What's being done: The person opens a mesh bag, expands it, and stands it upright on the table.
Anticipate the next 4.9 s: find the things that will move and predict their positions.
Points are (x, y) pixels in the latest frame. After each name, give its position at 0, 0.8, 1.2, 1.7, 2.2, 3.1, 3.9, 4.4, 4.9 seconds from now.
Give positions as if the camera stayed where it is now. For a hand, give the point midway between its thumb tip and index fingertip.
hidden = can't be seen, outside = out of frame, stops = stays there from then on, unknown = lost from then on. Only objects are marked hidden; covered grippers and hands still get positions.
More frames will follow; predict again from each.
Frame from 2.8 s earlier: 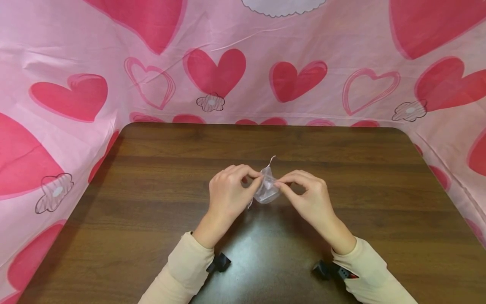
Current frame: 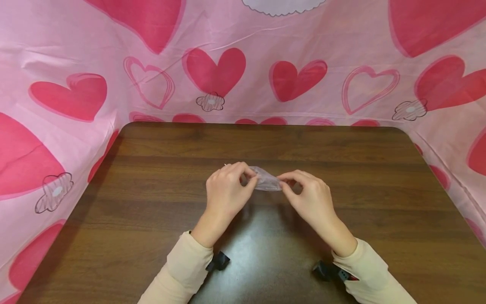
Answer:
left hand: (255, 176) (260, 179) (256, 178) (264, 182) (262, 183) (259, 179) (258, 179) (263, 181) (258, 180)

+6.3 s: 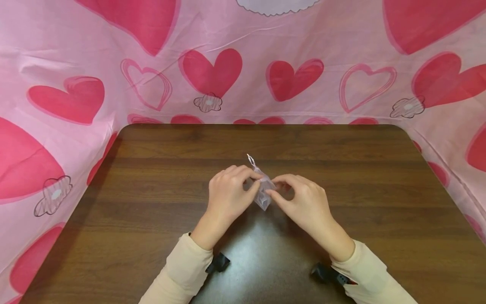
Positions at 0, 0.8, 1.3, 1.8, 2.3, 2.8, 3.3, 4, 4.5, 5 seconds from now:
small white mesh drawstring bag: (263, 189) (265, 182) (264, 184) (268, 182) (265, 182) (263, 178) (266, 188) (265, 185) (262, 183) (259, 180)
left hand: (259, 179) (249, 174) (250, 174) (257, 178) (253, 178) (250, 172) (262, 182) (256, 176) (251, 173) (250, 168)
right hand: (271, 189) (282, 184) (275, 186) (282, 180) (278, 182) (275, 184) (278, 184) (277, 186) (281, 177) (283, 177)

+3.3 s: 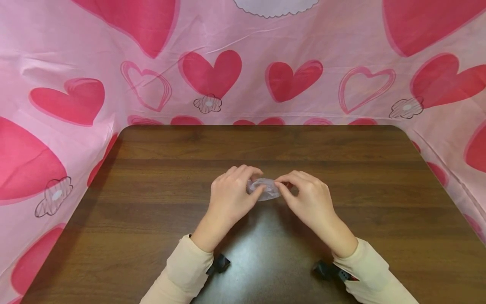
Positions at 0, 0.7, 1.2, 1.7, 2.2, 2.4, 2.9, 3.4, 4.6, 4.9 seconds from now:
small white mesh drawstring bag: (265, 189) (265, 186) (262, 183) (259, 181) (266, 180) (270, 179) (275, 169) (274, 171) (261, 187) (261, 187)
left hand: (262, 182) (255, 177) (251, 174) (250, 169) (261, 177) (265, 182) (266, 181) (256, 173) (252, 180) (255, 181)
right hand: (277, 185) (276, 186) (280, 178) (283, 178) (285, 174) (286, 174) (295, 165) (294, 165) (275, 182) (273, 180)

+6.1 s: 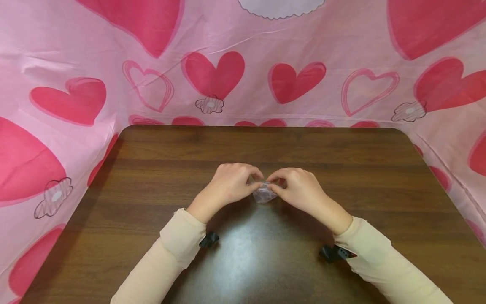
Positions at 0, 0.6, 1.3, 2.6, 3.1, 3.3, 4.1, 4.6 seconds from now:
small white mesh drawstring bag: (264, 193) (268, 192) (265, 190) (262, 184) (263, 187) (261, 187) stops
left hand: (263, 183) (264, 183) (256, 182) (254, 175) (257, 182) (251, 182) (253, 179) (259, 177)

